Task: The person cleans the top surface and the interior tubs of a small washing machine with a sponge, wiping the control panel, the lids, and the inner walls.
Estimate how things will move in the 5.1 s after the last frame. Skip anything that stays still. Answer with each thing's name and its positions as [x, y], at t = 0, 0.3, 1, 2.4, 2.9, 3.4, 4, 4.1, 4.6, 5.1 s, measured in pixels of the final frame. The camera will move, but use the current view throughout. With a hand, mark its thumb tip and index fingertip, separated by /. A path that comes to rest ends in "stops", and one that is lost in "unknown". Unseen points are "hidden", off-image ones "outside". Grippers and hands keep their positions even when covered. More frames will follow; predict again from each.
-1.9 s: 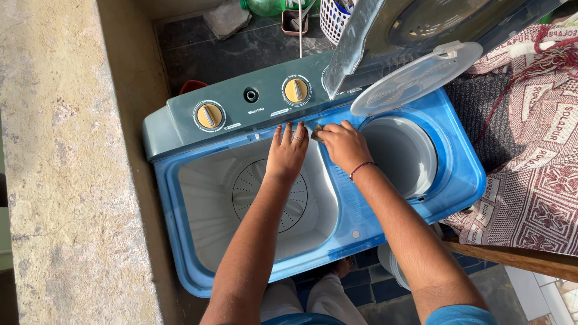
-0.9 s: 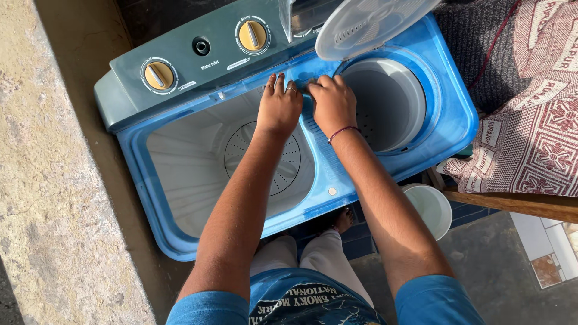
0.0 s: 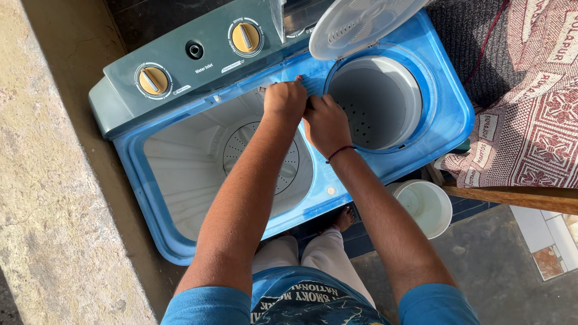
yellow-brown sponge: [309, 103] [305, 97] [476, 95] [385, 33] [303, 67] [362, 42] [410, 51] [406, 63] [333, 66] [382, 44]
round translucent spin tub lid: [368, 18] [368, 18] [400, 89] [386, 88] stops
left hand: [296, 95]/[294, 94] [295, 94]/[294, 81] [331, 108]/[338, 96] [356, 151]/[329, 82] [351, 158]/[340, 103] [353, 157]/[327, 86] [357, 155]/[330, 83] [357, 155]/[330, 83] [334, 144]/[324, 74] [328, 144]/[319, 70]
right hand: [304, 114]/[303, 116] [303, 107]/[302, 108] [474, 88]/[493, 78] [388, 54]/[379, 36] [317, 82]/[303, 73] [381, 56]/[358, 46] [408, 70]/[404, 56] [403, 85]/[398, 67] [341, 91]/[330, 71] [381, 65]/[375, 49]

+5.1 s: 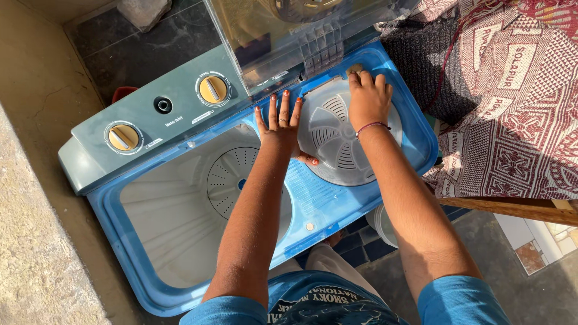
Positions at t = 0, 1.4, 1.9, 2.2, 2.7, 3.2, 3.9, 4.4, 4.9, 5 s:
yellow-brown sponge: [354, 71] [326, 79] [364, 60] [346, 80] [334, 98] [331, 74] [367, 61] [349, 66] [329, 72] [332, 71]
left hand: [316, 170]/[298, 101] [284, 112]/[291, 84] [287, 98]/[304, 81] [289, 93]/[299, 82] [301, 129]/[311, 87] [301, 135]/[319, 85] [311, 129]/[312, 88] [309, 128]/[319, 86] [308, 142]/[319, 95] [308, 139]/[318, 91]
right hand: [356, 90]/[349, 75] [335, 96]/[323, 84] [366, 73]/[363, 58] [351, 104]/[346, 80] [329, 120]/[329, 98] [336, 95]/[331, 73] [367, 67]/[369, 61] [355, 95]/[356, 97] [327, 91]/[324, 81] [332, 88]/[331, 80]

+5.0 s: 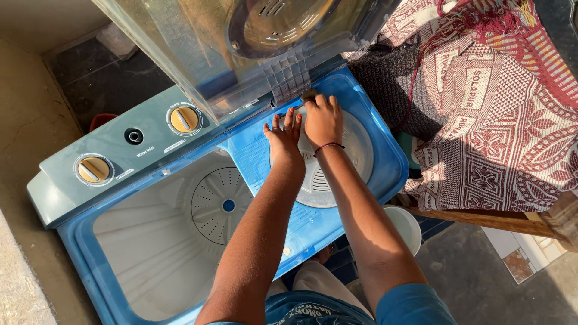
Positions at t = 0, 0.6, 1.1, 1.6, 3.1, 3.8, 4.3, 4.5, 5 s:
yellow-brown sponge: [309, 96] [341, 87] [307, 109] [338, 107] [302, 127] [316, 124] [326, 110] [330, 104] [288, 111]
left hand: [290, 162]/[298, 115] [284, 170]/[295, 118] [293, 151]/[294, 112] [290, 178]/[299, 116] [289, 168]/[280, 121] [293, 174]/[281, 123] [292, 177]/[280, 125] [291, 177]/[279, 123] [289, 168]/[280, 124]
right hand: [310, 112]/[308, 105] [338, 104]/[337, 93] [306, 127]/[304, 117] [333, 127]/[333, 110] [301, 131]/[303, 133] [314, 126]/[314, 125] [317, 131]/[314, 132] [326, 113]/[326, 112] [293, 119]/[289, 115]

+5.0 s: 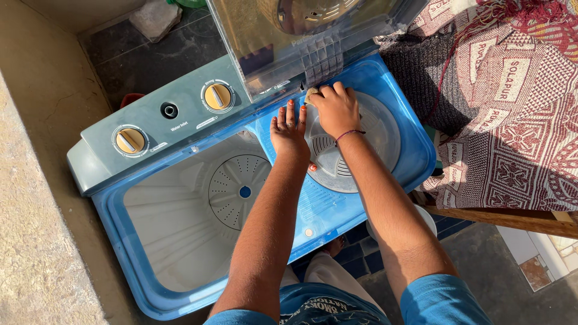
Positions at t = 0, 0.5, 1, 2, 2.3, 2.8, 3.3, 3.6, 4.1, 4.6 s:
yellow-brown sponge: [312, 95] [319, 88] [323, 90] [362, 65] [368, 71] [386, 99] [383, 106] [404, 137] [361, 76] [383, 113]
left hand: [308, 153]/[303, 108] [309, 151]/[302, 105] [313, 170]/[299, 105] [306, 166]/[297, 100] [309, 165]/[298, 99] [315, 156]/[304, 96] [363, 146]/[370, 96] [360, 151]/[362, 92] [351, 134]/[344, 85] [351, 144]/[348, 86]
right hand: [316, 103]/[313, 99] [319, 103]/[315, 92] [331, 103]/[319, 92] [365, 75]/[365, 70] [370, 83]/[371, 78] [386, 111]/[384, 105] [379, 121]/[381, 116] [377, 111]/[379, 111] [354, 87]/[357, 84] [360, 89]/[364, 85]

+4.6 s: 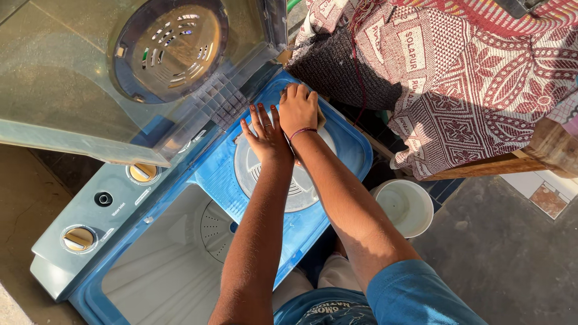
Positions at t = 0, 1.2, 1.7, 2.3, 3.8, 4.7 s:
yellow-brown sponge: [318, 117] [314, 116] [282, 126] [241, 138] [253, 118] [212, 158]
left hand: [296, 157]/[272, 106] [299, 165]/[271, 129] [266, 169]/[230, 131] [228, 167]/[226, 152] [239, 161]/[230, 138] [201, 181]/[190, 160]
right hand: [287, 103]/[291, 97] [306, 131]/[310, 126] [252, 151]/[253, 149] [249, 133]/[244, 133] [259, 128]/[257, 119] [221, 165]/[213, 159]

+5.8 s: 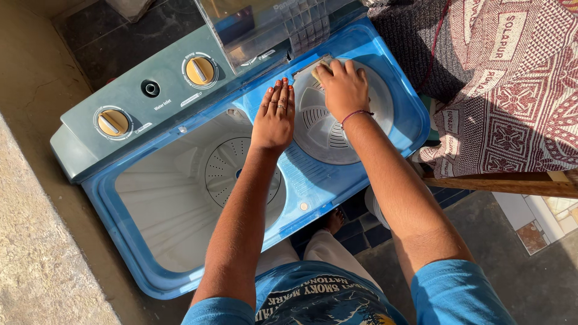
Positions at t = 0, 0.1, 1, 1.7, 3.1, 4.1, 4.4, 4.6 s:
yellow-brown sponge: [319, 72] [334, 65] [302, 64] [319, 65] [290, 75] [275, 77] stops
left hand: [289, 110]/[289, 86] [291, 110]/[292, 86] [292, 105]/[281, 79] [286, 103]/[275, 79] [287, 104]/[277, 79] [274, 106]/[261, 80] [269, 103]/[272, 82] [280, 101]/[275, 77]
right hand: [325, 82]/[319, 68] [336, 76]/[336, 58] [305, 79]/[302, 62] [318, 83]/[313, 63] [299, 99]/[284, 77] [284, 96]/[274, 82] [287, 92]/[280, 83] [293, 99]/[279, 84]

